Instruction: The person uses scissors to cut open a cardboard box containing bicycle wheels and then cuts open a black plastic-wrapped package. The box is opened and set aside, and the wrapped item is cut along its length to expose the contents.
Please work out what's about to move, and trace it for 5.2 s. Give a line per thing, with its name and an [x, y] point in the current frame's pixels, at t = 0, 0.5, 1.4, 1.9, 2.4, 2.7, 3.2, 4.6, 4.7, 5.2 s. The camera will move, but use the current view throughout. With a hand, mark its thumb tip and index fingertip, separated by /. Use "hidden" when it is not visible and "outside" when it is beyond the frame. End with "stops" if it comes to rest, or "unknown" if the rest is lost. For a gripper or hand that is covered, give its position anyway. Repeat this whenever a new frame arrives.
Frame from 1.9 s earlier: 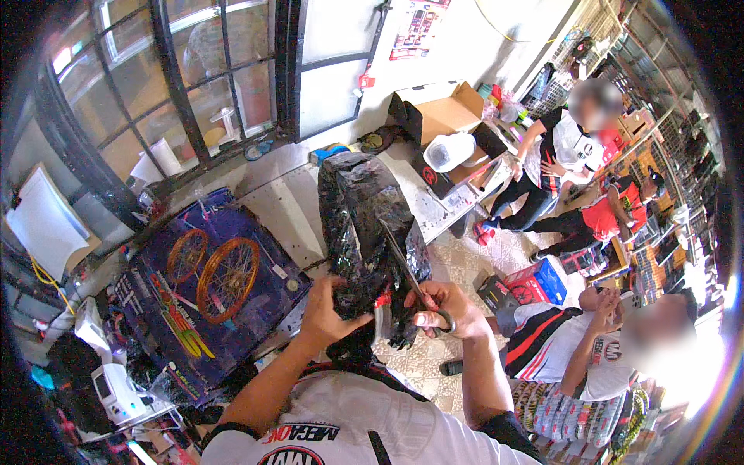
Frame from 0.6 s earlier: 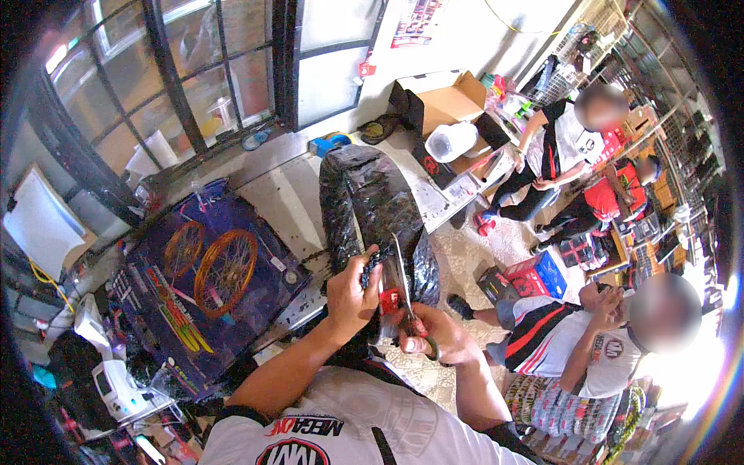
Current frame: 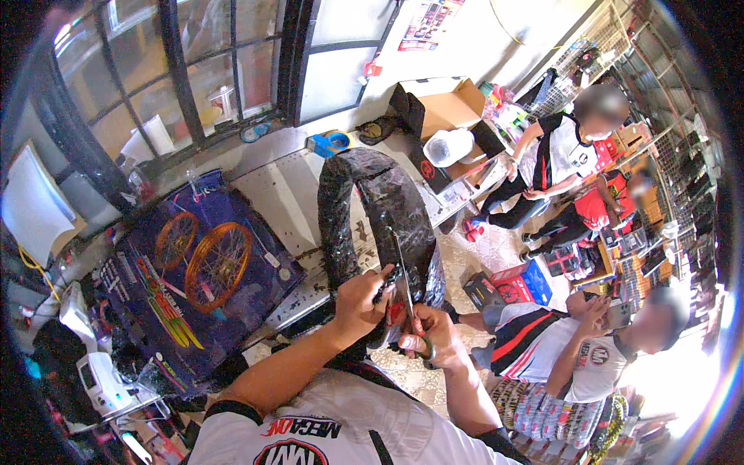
black plastic-wrapped ring-shaped package: [379, 242] [375, 243] [384, 259] [382, 255] [386, 262] [384, 267] [380, 263] [358, 223] stops
large metal scissors: [408, 302] [414, 326] [426, 309] [423, 321] [432, 310] [437, 317] [419, 314] [372, 312] [372, 305] [379, 286]
left hand: [390, 286]/[390, 266] [374, 281]/[370, 271] [413, 321]/[399, 308] [389, 291]/[385, 282] [419, 328]/[404, 321] [414, 342]/[401, 334] [384, 215]/[394, 208] [353, 206]/[351, 198] [353, 206]/[350, 198] [371, 282]/[346, 227]
right hand: [396, 343]/[420, 334] [419, 372]/[397, 348] [415, 348]/[416, 334] [411, 365]/[403, 340] [422, 347]/[421, 335] [432, 352]/[423, 333] [395, 361]/[405, 338] [355, 350]/[362, 325] [354, 340]/[361, 311] [365, 329]/[367, 303]

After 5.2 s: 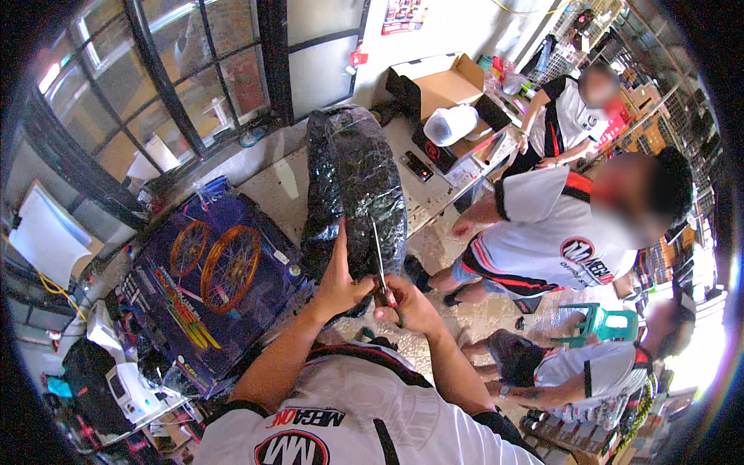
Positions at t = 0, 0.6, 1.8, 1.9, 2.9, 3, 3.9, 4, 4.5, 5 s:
black plastic-wrapped ring-shaped package: [355, 207] [356, 204] [355, 207] [355, 209] [359, 221] [359, 223] [361, 232] [358, 231] [359, 237] [357, 245]
large metal scissors: [382, 273] [382, 291] [402, 282] [398, 288] [399, 275] [400, 282] [400, 284] stops
left hand: [372, 270]/[342, 218] [359, 240]/[357, 227] [362, 242]/[349, 213] [363, 235]/[355, 213] [373, 280]/[369, 264] [374, 277]/[364, 252] [378, 276]/[378, 267] [376, 278]/[375, 268] [381, 304]/[384, 296] [385, 320]/[375, 310]
right hand: [370, 317]/[373, 292] [370, 333]/[371, 309] [389, 321]/[396, 303] [386, 331]/[391, 308] [383, 315]/[395, 303] [388, 322]/[398, 310] [388, 322]/[393, 307] [389, 323]/[400, 312] [395, 315]/[400, 300] [399, 321]/[402, 303]

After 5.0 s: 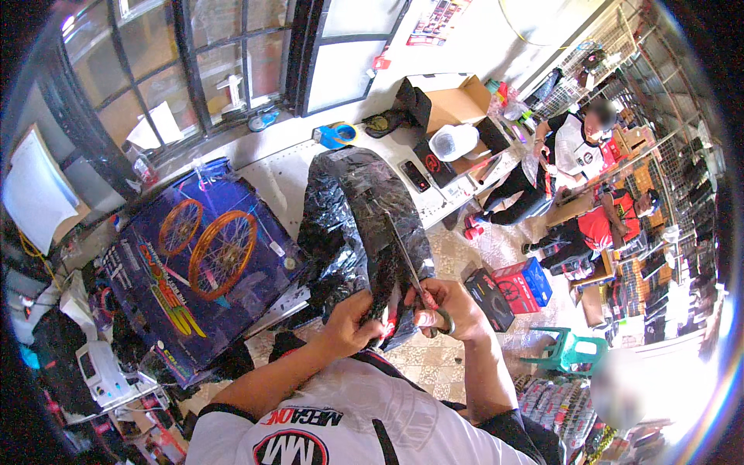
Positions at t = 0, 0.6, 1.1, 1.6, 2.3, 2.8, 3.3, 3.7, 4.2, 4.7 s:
black plastic-wrapped ring-shaped package: [369, 244] [374, 247] [379, 244] [371, 248] [362, 246] [356, 244] [366, 237] [376, 240] [390, 249] [380, 218]
large metal scissors: [417, 286] [418, 299] [411, 331] [410, 321] [407, 319] [409, 343] [387, 306] [396, 307] [395, 320] [370, 261]
left hand: [389, 321]/[379, 310] [373, 240]/[369, 217] [372, 268]/[374, 260] [380, 283]/[383, 273] [374, 293]/[379, 286] [372, 290]/[360, 265] [370, 285]/[361, 267] [357, 279]/[352, 270] [387, 294]/[379, 275] [375, 248]/[371, 235]
right hand: [412, 321]/[408, 305] [380, 335]/[396, 318] [381, 360]/[393, 337] [399, 366]/[395, 341] [391, 363]/[398, 343] [401, 391]/[396, 360] [371, 345]/[387, 331] [381, 343]/[393, 329] [378, 359]/[386, 340] [354, 305]/[363, 285]

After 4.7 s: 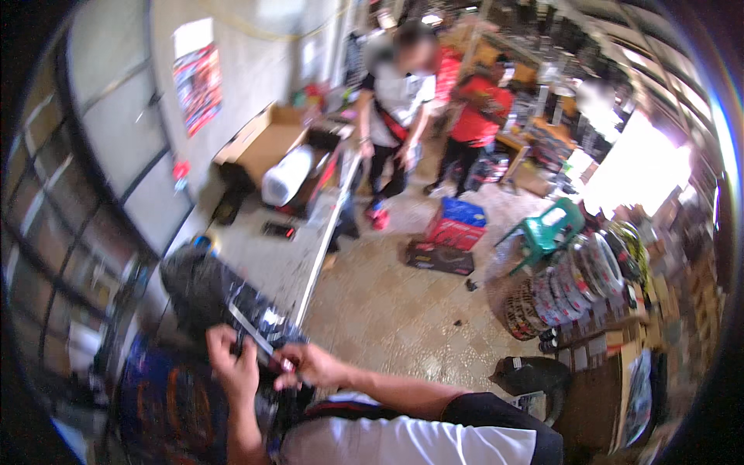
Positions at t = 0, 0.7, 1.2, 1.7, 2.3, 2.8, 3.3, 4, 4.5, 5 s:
black plastic-wrapped ring-shaped package: [230, 317] [203, 334] [204, 338] [198, 342] [198, 342] [196, 348] [198, 349] [202, 350] [217, 337] [230, 326]
large metal scissors: [263, 345] [271, 355] [264, 353] [275, 355] [283, 361] [286, 364] [286, 362] [327, 366] [312, 324] [307, 300]
left hand: [247, 339]/[233, 336] [250, 360]/[240, 353] [266, 373]/[258, 371] [255, 354]/[215, 343] [234, 348]/[226, 346] [229, 351]/[225, 348] [229, 349]/[228, 347] [230, 357]/[230, 354] [259, 371]/[247, 357] [266, 345]/[262, 341]
right hand: [276, 388]/[277, 365] [287, 395]/[285, 372] [283, 390]/[283, 374] [293, 393]/[302, 376] [302, 404]/[301, 382] [301, 407]/[303, 384] [301, 406]/[299, 380] [344, 404]/[328, 374] [296, 358]/[303, 332] [298, 337]/[300, 318]

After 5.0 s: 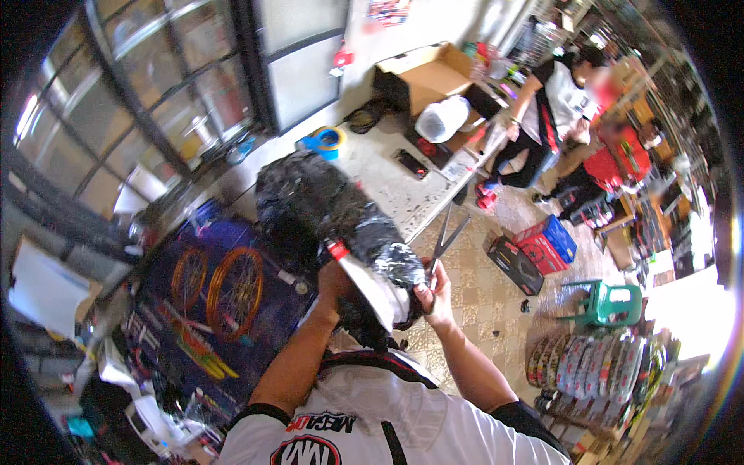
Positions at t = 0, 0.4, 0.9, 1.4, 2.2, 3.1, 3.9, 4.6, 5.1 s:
black plastic-wrapped ring-shaped package: [339, 238] [302, 215] [280, 230] [260, 274] [306, 256] stops
large metal scissors: [437, 253] [421, 285] [414, 307] [416, 306] [397, 232] hidden hidden hidden hidden
left hand: [352, 268]/[348, 261] [309, 223]/[307, 218] [208, 231]/[216, 222] [181, 309]/[194, 299] [401, 259]/[395, 256] [549, 241]/[544, 238] [573, 279]/[560, 282] [584, 265]/[576, 267] [593, 288]/[589, 294]
right hand: [411, 286]/[417, 266] [398, 285]/[414, 274] [405, 305]/[411, 294] [402, 307]/[413, 299] [441, 297]/[440, 284] [505, 373]/[500, 376] [575, 326]/[575, 326] [594, 262]/[591, 264] [589, 236]/[585, 235]

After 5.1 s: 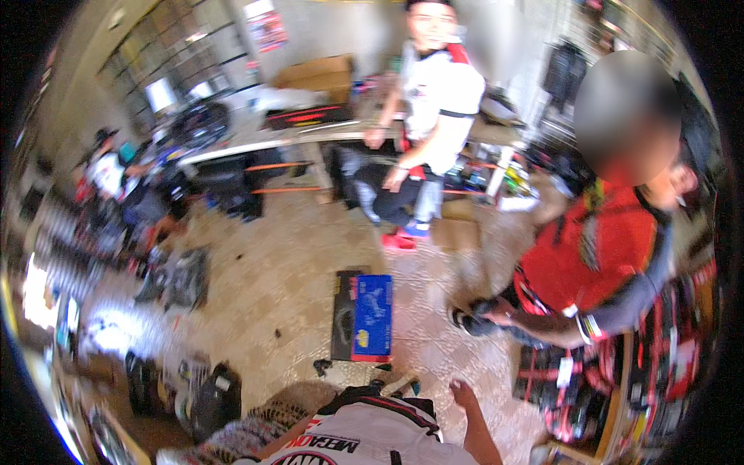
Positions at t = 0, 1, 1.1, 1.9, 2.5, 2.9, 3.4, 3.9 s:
left hand: [329, 411]/[324, 411] [296, 387]/[296, 384] [290, 391]/[290, 388] [298, 314]/[298, 311] [392, 323]/[384, 322] [447, 312]/[440, 311] [431, 246]/[424, 249] [493, 209]/[490, 210]
right hand: [447, 389]/[451, 385] [427, 389]/[431, 391] [423, 392]/[427, 394] [406, 400]/[413, 402] [493, 395]/[495, 394] [556, 366]/[557, 366] [660, 112]/[667, 104] [689, 155]/[694, 146]

